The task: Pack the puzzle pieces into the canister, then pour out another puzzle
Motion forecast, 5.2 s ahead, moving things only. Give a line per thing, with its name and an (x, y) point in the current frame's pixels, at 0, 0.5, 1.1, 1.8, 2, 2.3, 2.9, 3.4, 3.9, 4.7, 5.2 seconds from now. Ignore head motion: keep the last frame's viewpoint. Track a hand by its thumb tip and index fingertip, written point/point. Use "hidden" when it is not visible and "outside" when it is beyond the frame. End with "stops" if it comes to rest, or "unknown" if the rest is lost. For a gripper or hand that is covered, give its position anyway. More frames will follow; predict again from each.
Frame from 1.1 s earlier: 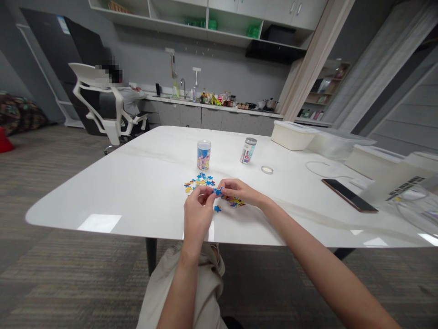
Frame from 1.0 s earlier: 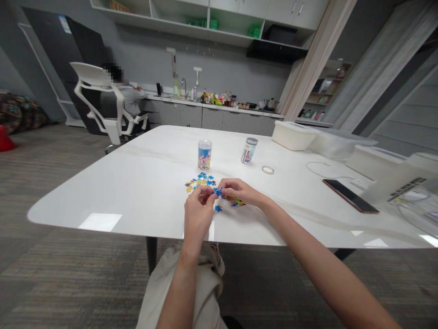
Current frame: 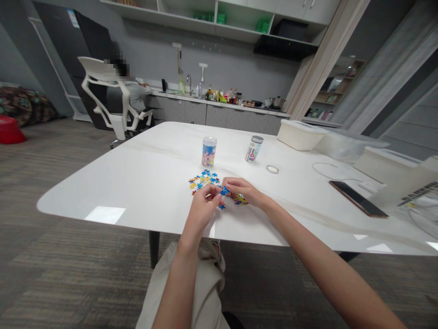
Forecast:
blue puzzle piece: (224, 191) (232, 174) (220, 189) (226, 185) (226, 183) (222, 188) (224, 182) (223, 183) (223, 182) (228, 186) (224, 182)
left hand: (222, 196)/(222, 194) (206, 189)/(207, 187) (199, 196)/(200, 191) (204, 193)/(205, 193) (216, 195)/(217, 194) (221, 195)/(220, 192) (210, 194)/(212, 194) (202, 195)/(206, 194) (212, 195)/(216, 196) (212, 201)/(214, 192) (214, 201)/(216, 194)
right hand: (224, 185)/(230, 194) (233, 172)/(232, 179) (222, 187)/(222, 188) (224, 185)/(227, 184) (223, 184)/(227, 182) (220, 191)/(223, 188) (220, 188)/(221, 181) (223, 186)/(220, 180) (222, 186)/(226, 180) (232, 189)/(227, 185) (222, 183)/(224, 179)

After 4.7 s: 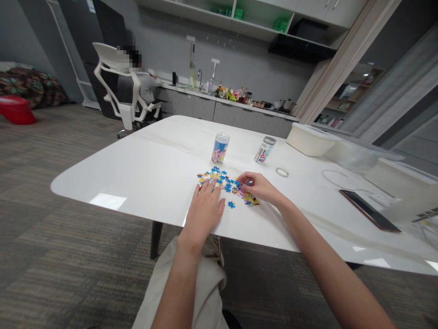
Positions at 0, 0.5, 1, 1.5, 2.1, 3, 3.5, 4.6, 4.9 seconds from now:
blue puzzle piece: (237, 185) (234, 180) (233, 175) (238, 171) (233, 168) hidden hidden hidden hidden
left hand: (221, 199)/(223, 190) (223, 198)/(225, 191) (223, 192)/(226, 183) (233, 173)/(228, 178) (233, 169)/(229, 174) (225, 178)/(224, 181) (225, 177)/(226, 178) (228, 182)/(228, 182) (229, 178)/(230, 179)
right hand: (241, 188)/(236, 183) (232, 181)/(234, 177) (233, 176)/(234, 174) (240, 169)/(244, 163) (240, 169)/(247, 163) (234, 180)/(234, 173) (232, 180)/(233, 177) (240, 193)/(236, 183) (240, 193)/(236, 183)

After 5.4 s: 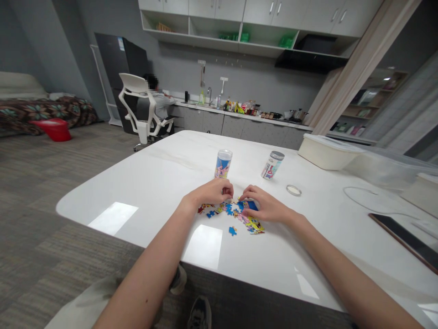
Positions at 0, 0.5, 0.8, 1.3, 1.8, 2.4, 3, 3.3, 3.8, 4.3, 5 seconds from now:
blue puzzle piece: hidden (230, 196) (229, 195) (230, 195) (235, 199) (243, 205) (241, 206) (242, 205) (242, 206) (242, 203) hidden
left hand: (226, 197)/(231, 199) (227, 197)/(228, 200) (226, 193)/(231, 190) (226, 193)/(230, 192) (238, 206)/(235, 200) (239, 207)/(243, 204) (236, 205)/(240, 202) (238, 203)/(243, 201) (238, 203)/(241, 201) (239, 202)/(241, 202) (236, 188)/(237, 189)
right hand: (242, 212)/(239, 203) (240, 211)/(234, 210) (241, 207)/(232, 206) (242, 207)/(231, 200) (246, 213)/(245, 204) (245, 211)/(248, 204) (247, 210)/(248, 207) (247, 211)/(247, 209) (245, 209)/(247, 208) (243, 206)/(248, 206) (241, 202)/(249, 200)

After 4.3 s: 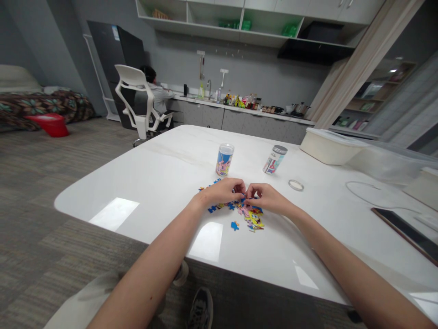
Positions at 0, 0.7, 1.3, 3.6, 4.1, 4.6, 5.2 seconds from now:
left hand: (241, 197)/(243, 197) (238, 183)/(238, 184) (244, 191)/(243, 191) unknown
right hand: (244, 201)/(250, 201) (243, 197)/(251, 195) (241, 195)/(249, 190) (247, 186)/(243, 187) (247, 186)/(243, 187) (245, 187)/(242, 188) (245, 191)/(240, 190)

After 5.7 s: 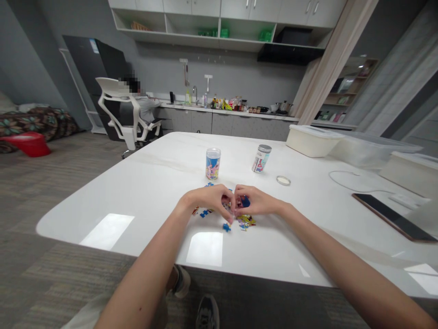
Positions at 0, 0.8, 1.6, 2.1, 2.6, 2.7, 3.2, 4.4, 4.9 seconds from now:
blue puzzle piece with an orange tip: (227, 227) (227, 209) (229, 198) hidden hidden hidden hidden hidden hidden
left hand: (234, 220)/(231, 213) (227, 209)/(226, 209) (238, 206)/(231, 205) (214, 190)/(214, 193) (219, 189)/(214, 191) (226, 194)/(219, 194) (221, 187)/(218, 190) (219, 189)/(220, 190) (234, 199)/(229, 200)
right hand: (234, 212)/(235, 208) (240, 214)/(242, 209) (237, 203)/(238, 200) (237, 203)/(239, 200) (236, 204)/(235, 203) (234, 202)/(233, 202) (229, 193)/(221, 192) (243, 202)/(232, 199) (235, 203)/(235, 201)

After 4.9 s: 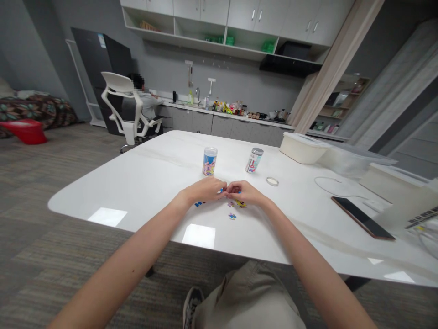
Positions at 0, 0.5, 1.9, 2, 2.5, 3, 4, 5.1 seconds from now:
left hand: (226, 193)/(221, 195) (207, 186)/(207, 189) (227, 185)/(227, 186) (229, 187)/(228, 187) (221, 184)/(222, 188) (214, 186)/(215, 187) (207, 183)/(200, 182) (210, 186)/(211, 187)
right hand: (227, 197)/(227, 195) (237, 195)/(236, 188) (237, 191)/(240, 186) (235, 192)/(238, 187) (229, 191)/(230, 187) (227, 189)/(229, 190) (226, 198)/(225, 199) (218, 201)/(212, 193)

